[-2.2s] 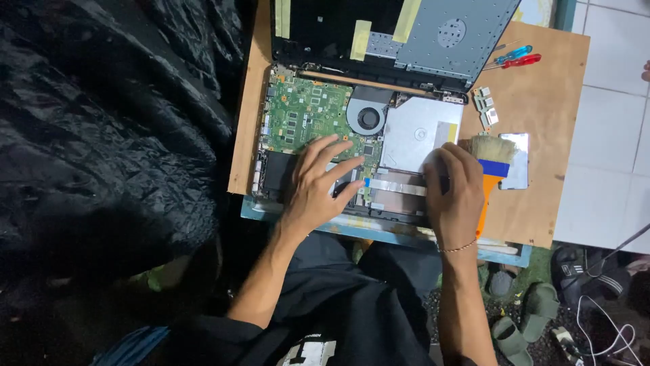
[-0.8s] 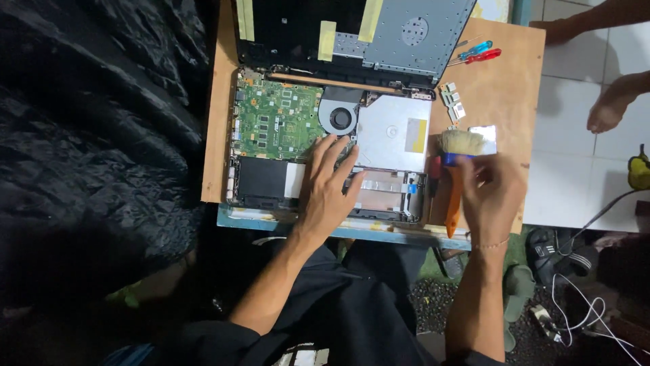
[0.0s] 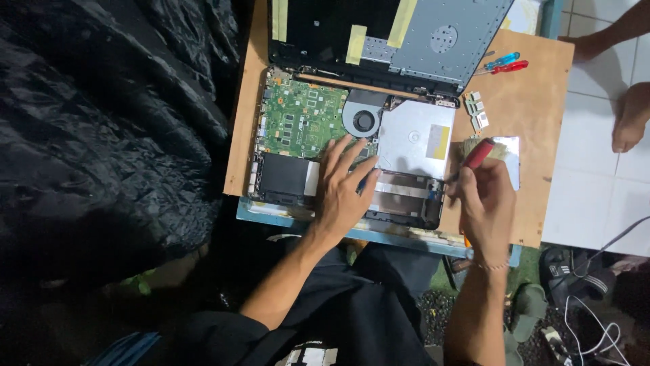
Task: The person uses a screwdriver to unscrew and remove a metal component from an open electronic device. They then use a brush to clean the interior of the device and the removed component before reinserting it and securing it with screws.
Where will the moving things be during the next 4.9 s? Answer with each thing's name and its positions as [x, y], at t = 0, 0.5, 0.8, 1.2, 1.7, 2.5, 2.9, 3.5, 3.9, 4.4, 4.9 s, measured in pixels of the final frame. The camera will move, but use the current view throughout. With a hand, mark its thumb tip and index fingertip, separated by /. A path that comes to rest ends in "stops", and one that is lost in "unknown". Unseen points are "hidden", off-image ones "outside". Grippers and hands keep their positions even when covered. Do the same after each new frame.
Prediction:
large red-handled screwdriver: [470, 163] [424, 130] [411, 132] [391, 129] [359, 129] [318, 131] [322, 129] [336, 123] [434, 117] [424, 130] [409, 130]
left hand: [378, 170]/[376, 158] [372, 171]/[376, 157] [356, 162]/[355, 151] [245, 149]/[249, 130] [246, 154]/[247, 137] [248, 153]/[253, 142] [247, 152]/[253, 141] [248, 153]/[255, 142] [248, 155]/[264, 145] [343, 162]/[353, 154] [354, 165]/[360, 156]
right hand: [464, 171]/[463, 164] [411, 132]/[419, 118] [395, 134]/[405, 121] [376, 143]/[385, 131] [347, 133]/[349, 124] [309, 139]/[311, 127] [314, 136]/[316, 125] [329, 122]/[332, 117] [428, 116]/[432, 111] [412, 132]/[415, 117] [395, 133]/[400, 118]

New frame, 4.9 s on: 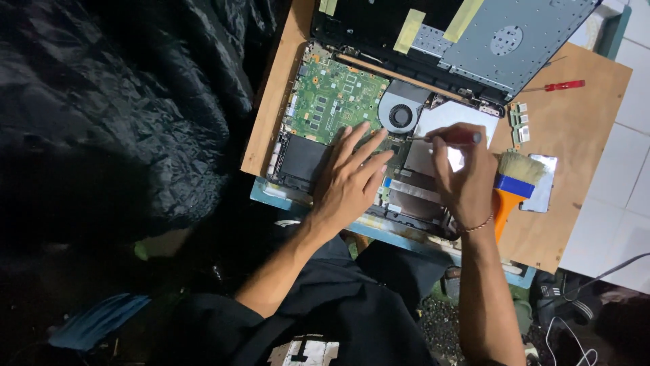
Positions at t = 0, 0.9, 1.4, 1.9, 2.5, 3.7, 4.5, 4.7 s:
large red-handled screwdriver: [453, 137] [423, 128] [425, 123] [426, 123] [426, 123] [433, 129] [427, 135] [431, 135]
left hand: [384, 164]/[391, 155] [383, 169]/[388, 155] [381, 169]/[390, 155] [382, 168]/[389, 155] [382, 164]/[390, 155] [295, 148]/[300, 135] [282, 148]/[284, 129] [264, 150]/[265, 123]
right hand: [436, 137]/[445, 122] [418, 134]/[419, 121] [404, 123]/[430, 114] [411, 123]/[426, 114] [424, 135]/[420, 118] [437, 135]/[436, 118] [421, 142]/[436, 122] [436, 134]/[432, 115]

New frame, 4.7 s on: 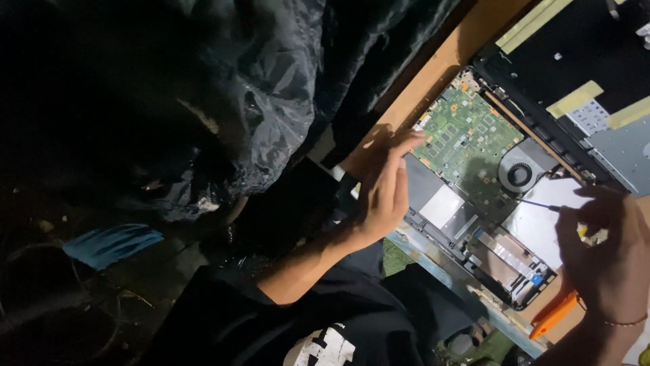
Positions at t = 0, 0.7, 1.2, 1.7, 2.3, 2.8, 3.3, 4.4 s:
large red-handled screwdriver: [567, 210] [585, 217] [610, 237] [608, 239] [641, 269] [577, 266] [566, 274] [584, 323]
orange-handled paintbrush: [559, 308] [559, 308] [559, 308] [559, 308] [559, 308] [559, 308] [559, 308] [594, 288]
left hand: [403, 162]/[424, 139] [433, 168]/[443, 147] [498, 208]/[501, 173] [520, 201]/[536, 194] [549, 200]/[552, 199] [567, 234]/[567, 227] [564, 236]/[550, 238] [561, 207]/[572, 195]
right hand: [571, 211]/[581, 192] [574, 209]/[606, 200] [588, 229]/[632, 221] [590, 230]/[625, 221] [645, 255]/outside [563, 238]/[576, 227] [563, 241]/[568, 235] [576, 301]/[599, 311]

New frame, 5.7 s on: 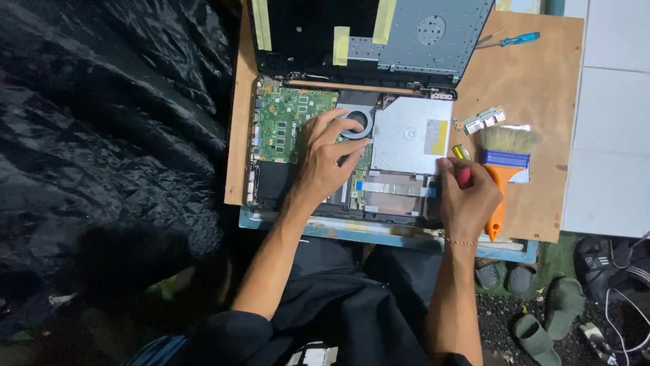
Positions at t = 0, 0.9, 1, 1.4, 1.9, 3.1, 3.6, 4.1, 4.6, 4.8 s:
large red-handled screwdriver: [463, 177] [460, 174] [456, 174] [454, 175] [420, 160] [403, 132] [424, 132] [431, 132] stops
silver optical drive: [410, 134] [410, 134] [410, 134] [410, 134] [409, 134] [408, 129] [428, 134] stops
right hand: [442, 161]/[449, 160] [443, 162]/[449, 161] [438, 161]/[449, 160] [437, 161]/[451, 160] [382, 162]/[417, 164] [365, 148]/[402, 134] [384, 154]/[424, 132] [384, 147]/[429, 136] [391, 146]/[427, 141] [392, 147]/[427, 142]

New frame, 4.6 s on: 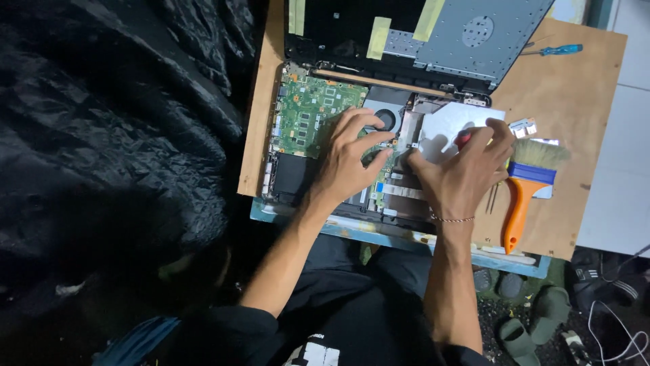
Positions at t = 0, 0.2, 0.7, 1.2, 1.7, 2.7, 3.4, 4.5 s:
large red-handled screwdriver: [464, 139] [466, 139] [463, 146] [508, 154] [508, 205] [535, 219] [581, 218] [504, 233]
silver optical drive: [459, 138] [460, 137] [460, 140] [460, 142] [459, 144] [471, 148] stops
orange-handled paintbrush: [529, 183] [529, 183] [529, 183] [529, 183] [529, 183] [532, 187] [583, 192] [584, 192]
left hand: [390, 147]/[393, 138] [390, 148]/[393, 137] [391, 148]/[392, 138] [390, 150]/[394, 141] [403, 171]/[421, 160] [413, 177]/[421, 151] stops
right hand: [419, 149]/[460, 148] [420, 150]/[460, 149] [437, 138]/[459, 150] [495, 135]/[496, 140] [490, 189]/[496, 182] [508, 206]/[530, 213] [561, 195]/[575, 221] [488, 222]/[496, 235]

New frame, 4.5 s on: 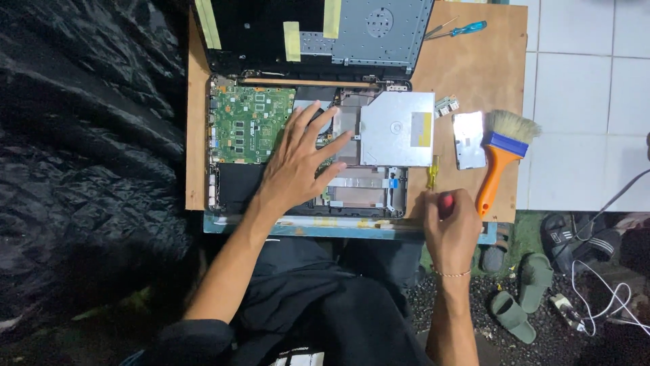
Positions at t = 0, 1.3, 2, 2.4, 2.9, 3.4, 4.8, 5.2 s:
large red-handled screwdriver: [446, 204] [477, 162] [481, 185] [394, 209] [407, 184] [417, 183] [415, 141] [408, 143]
silver optical drive: [396, 128] [433, 127] [420, 130] [361, 140] [359, 146] [356, 142] stops
left hand: [345, 164]/[353, 138] [390, 168]/[391, 142] [368, 143]/[385, 119] [326, 122]/[334, 116] [341, 133]/[350, 117] [337, 127]/[344, 98] [343, 139]/[349, 130] [345, 135]/[346, 133]
right hand: [430, 196]/[440, 208] [458, 153]/[471, 142] [455, 160]/[471, 152] [389, 183]/[379, 175] [385, 173]/[395, 164] [400, 170]/[399, 168] [404, 134]/[411, 131] [396, 137]/[404, 133]

